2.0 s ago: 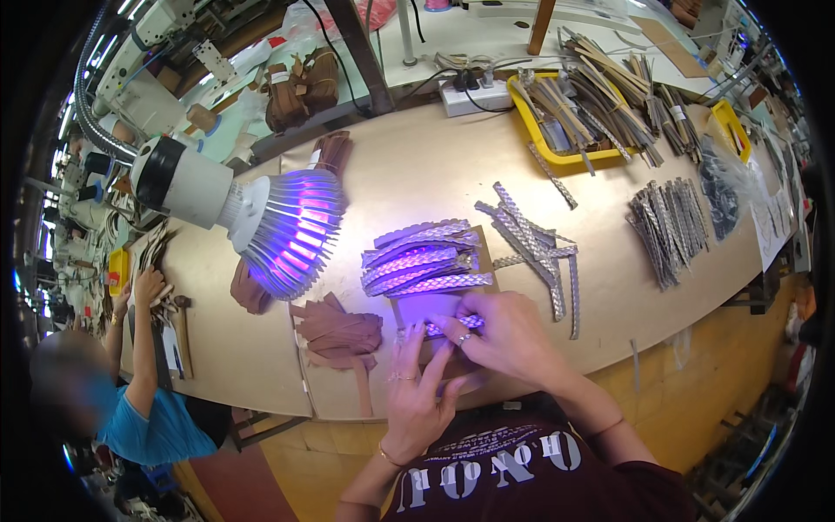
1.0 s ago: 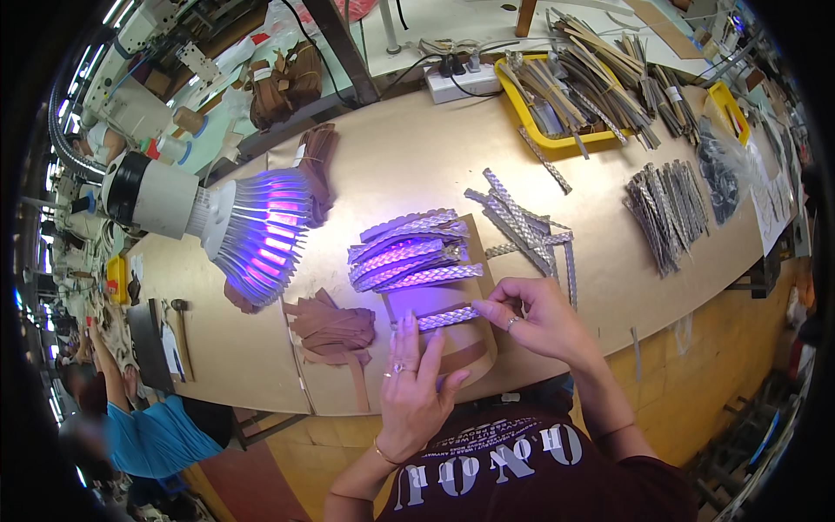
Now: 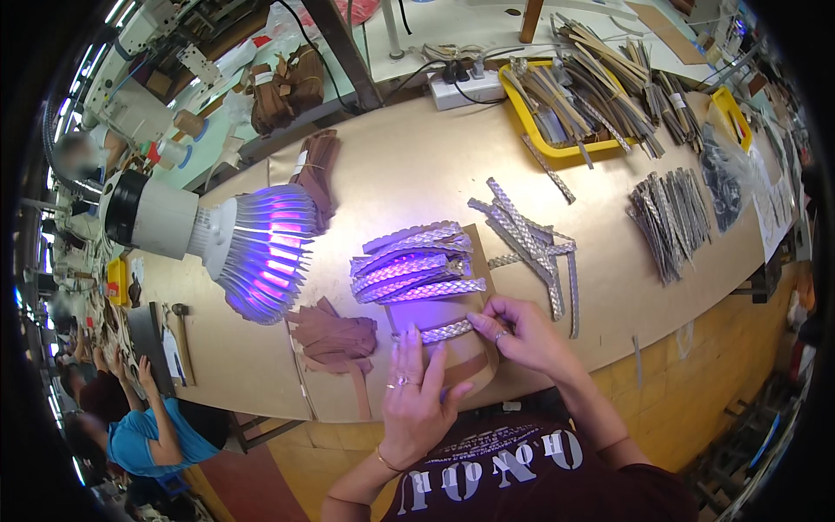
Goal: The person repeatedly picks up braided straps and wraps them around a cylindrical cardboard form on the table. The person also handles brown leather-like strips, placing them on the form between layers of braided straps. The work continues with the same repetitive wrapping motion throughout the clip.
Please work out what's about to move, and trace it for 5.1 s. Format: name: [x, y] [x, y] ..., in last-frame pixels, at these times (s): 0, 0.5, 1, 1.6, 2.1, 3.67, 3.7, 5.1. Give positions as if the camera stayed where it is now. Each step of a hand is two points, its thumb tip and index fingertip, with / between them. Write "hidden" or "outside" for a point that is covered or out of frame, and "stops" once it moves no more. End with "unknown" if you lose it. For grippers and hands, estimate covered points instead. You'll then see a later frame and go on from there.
silver braided strap: [437, 333] [426, 308] [434, 304] stops
silver braided strap: [573, 290] [573, 290] [573, 290] [573, 290] [571, 291] [571, 332] [571, 332] [567, 327]
brown leather strip: [461, 371] [461, 371] [447, 372] [444, 345] stops
left hand: [470, 382]/[439, 343] [450, 370]/[426, 336] [422, 378]/[414, 371] [391, 351]/[384, 346] [366, 361]/[365, 355] [570, 384]/[579, 342] [569, 384]/[579, 341] [582, 376]/[588, 340]
right hand: [472, 319]/[486, 329] [482, 295]/[494, 312] [479, 365]/[492, 347] [540, 290]/[544, 283] [567, 293]/[579, 279] [597, 341]/[600, 338] [597, 342]/[600, 339] [602, 335]/[605, 334]

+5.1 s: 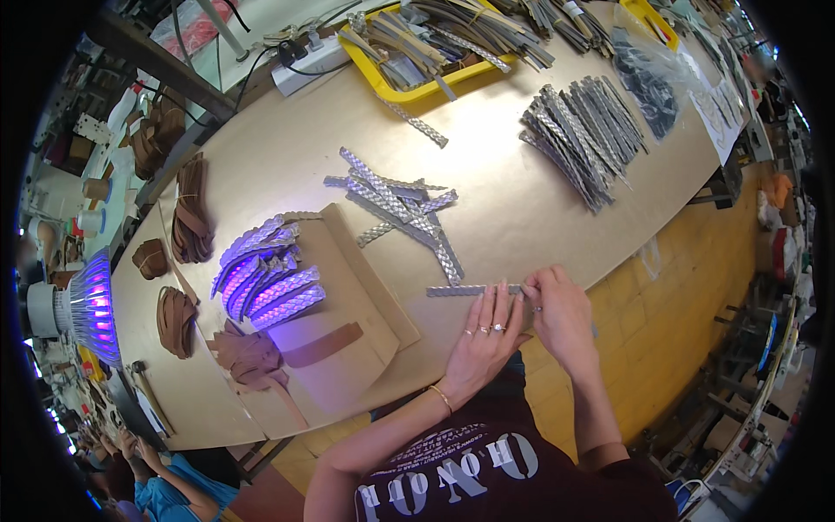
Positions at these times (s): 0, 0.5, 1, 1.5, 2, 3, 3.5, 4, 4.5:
silver braided strap: [476, 290] [474, 290] [472, 292] [472, 291] [473, 292] [482, 288] [472, 322] [271, 327] [287, 339]
left hand: [522, 335]/[517, 295] [521, 335]/[513, 297] [520, 335]/[513, 298] [523, 336]/[509, 294] [521, 335]/[507, 292] [495, 312]/[488, 280] [461, 337]/[462, 317] [238, 336]/[226, 302] [285, 354]/[271, 331]
right hand: [530, 287]/[534, 285] [526, 291]/[532, 273] [523, 289]/[544, 278] [523, 290]/[546, 271] [528, 293]/[552, 267] [541, 304]/[532, 282] [482, 327]/[481, 308] [322, 310]/[330, 305] [315, 338]/[318, 324]

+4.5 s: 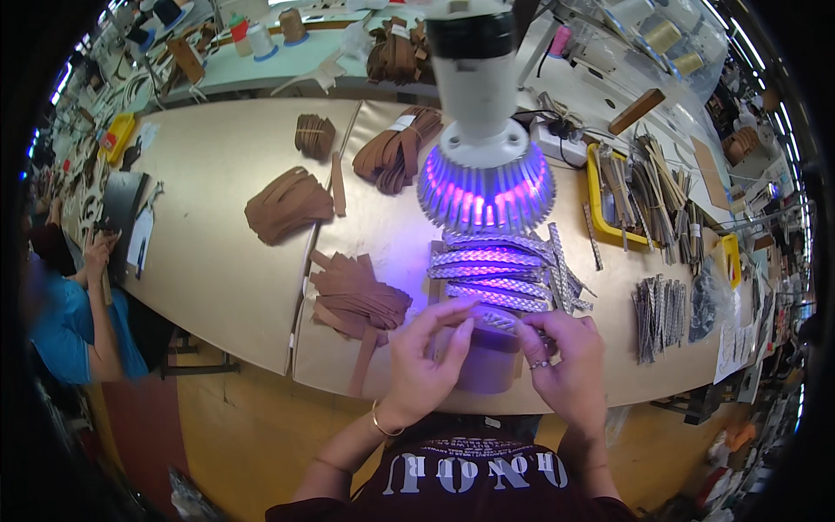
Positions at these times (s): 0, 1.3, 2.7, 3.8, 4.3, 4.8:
silver braided strap: [496, 320] [495, 342] [488, 347] [486, 329] [482, 331] [476, 332]
left hand: [467, 328]/[467, 303] [472, 371]/[472, 345] [453, 368]/[449, 337] [490, 384]/[478, 338] stops
right hand: [519, 333]/[527, 325] [492, 334]/[515, 325] [507, 343]/[518, 352] [523, 328]/[523, 333] [513, 328]/[514, 328] [507, 327]/[509, 331]

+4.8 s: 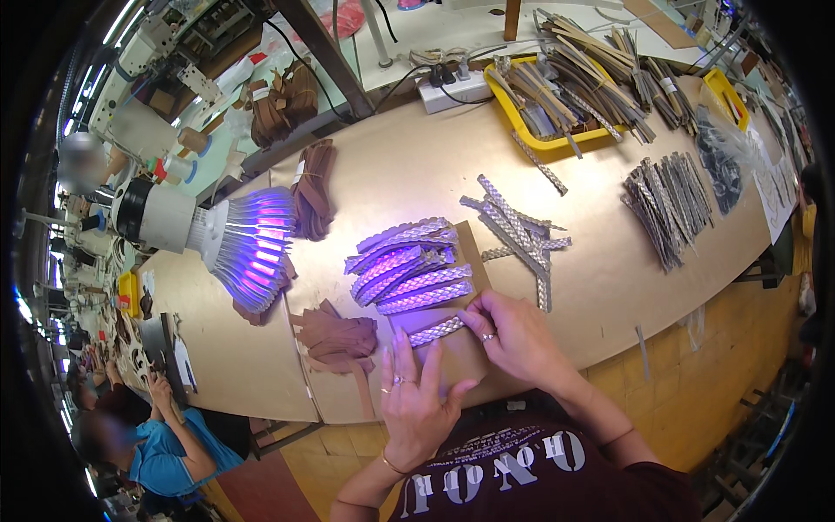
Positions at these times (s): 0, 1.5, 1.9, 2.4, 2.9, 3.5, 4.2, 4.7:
stack of curved braided straps: [406, 264] [400, 263] [388, 273] [399, 273] [405, 267] stops
bunch of braided straps: [684, 196] [684, 196] [684, 196] [684, 196] [684, 196] [677, 194] [687, 195] [741, 207]
left hand: [476, 379]/[433, 342] [448, 276]/[427, 217] [365, 282]/[313, 242] [342, 250]/[351, 239] [287, 295]/[302, 266] [303, 333]/[300, 314] [320, 349]/[323, 332] [320, 355]/[323, 340]
right hand: [465, 314]/[476, 314] [458, 231]/[430, 206] [430, 244]/[424, 232] [437, 235]/[434, 237] [537, 217]/[552, 201] [667, 212]/[687, 198] [688, 196]/[695, 195] [734, 212]/[734, 203]

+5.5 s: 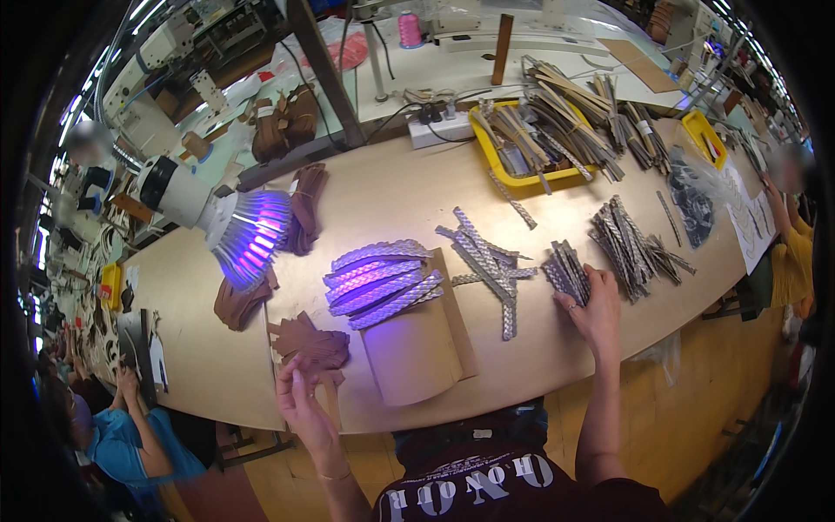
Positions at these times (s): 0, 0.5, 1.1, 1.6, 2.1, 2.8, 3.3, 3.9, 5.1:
brown leather strip: hidden hidden [335, 384] [376, 422] [399, 374] [397, 341] stops
brown leather strip: hidden hidden hidden hidden hidden hidden [323, 375] [338, 391] [381, 401]
left hand: [294, 373]/[297, 361] [314, 377]/[308, 367] [348, 390]/[339, 388] [395, 410]/[411, 406] [393, 385]/[396, 368] [368, 349]/[361, 336] [327, 384]/[323, 376] [352, 403]/[347, 395] [303, 402]/[308, 386]
right hand: [563, 298]/[590, 267] [540, 310]/[548, 298] [467, 352]/[467, 341] [399, 412]/[387, 373] [451, 349]/[456, 333] [461, 323]/[468, 302] [464, 329]/[465, 320] [372, 413]/[360, 400] [393, 389]/[394, 376]

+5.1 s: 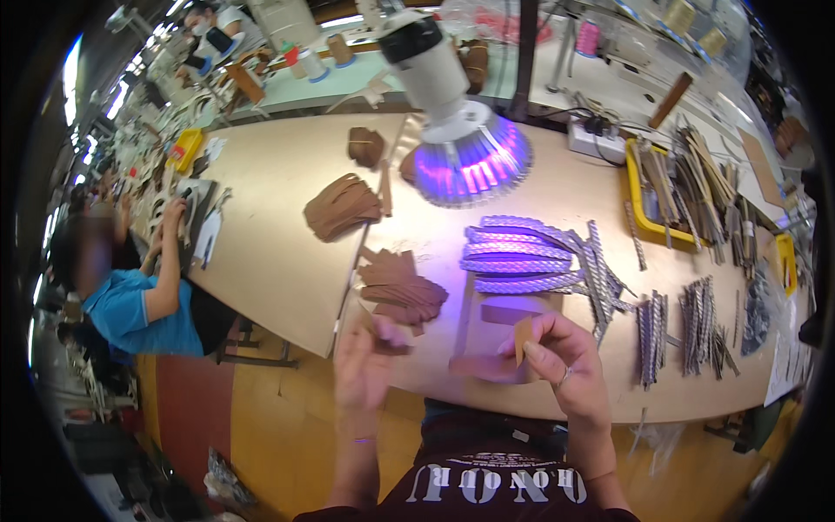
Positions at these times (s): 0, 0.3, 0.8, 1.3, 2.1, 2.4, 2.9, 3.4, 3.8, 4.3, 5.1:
brown leather strip: [496, 365] [525, 361] [516, 368] [508, 335] [508, 333] [508, 333] [508, 333] [508, 333] [508, 333] [512, 333] [520, 313]
brown leather strip: hidden hidden hidden hidden hidden [386, 325] [499, 390] [513, 353] [509, 345] stops
left hand: [385, 336]/[396, 321] [429, 357]/[424, 325] [492, 359]/[493, 333] [488, 324]/[475, 309] [421, 278]/[419, 272] [384, 301]/[381, 293] [488, 402]/[489, 367] [473, 348]/[466, 332] [470, 339]/[469, 325] [469, 339]/[473, 330] [510, 363]/[473, 301]
right hand: [511, 358]/[513, 346] [522, 360]/[530, 352] [528, 378]/[538, 347] [539, 337]/[555, 317] [498, 352]/[495, 336] [439, 350]/[446, 320] [516, 399]/[512, 392] [542, 364]/[539, 362] [547, 353]/[550, 344] [549, 339]/[548, 341] [525, 366]/[555, 320]

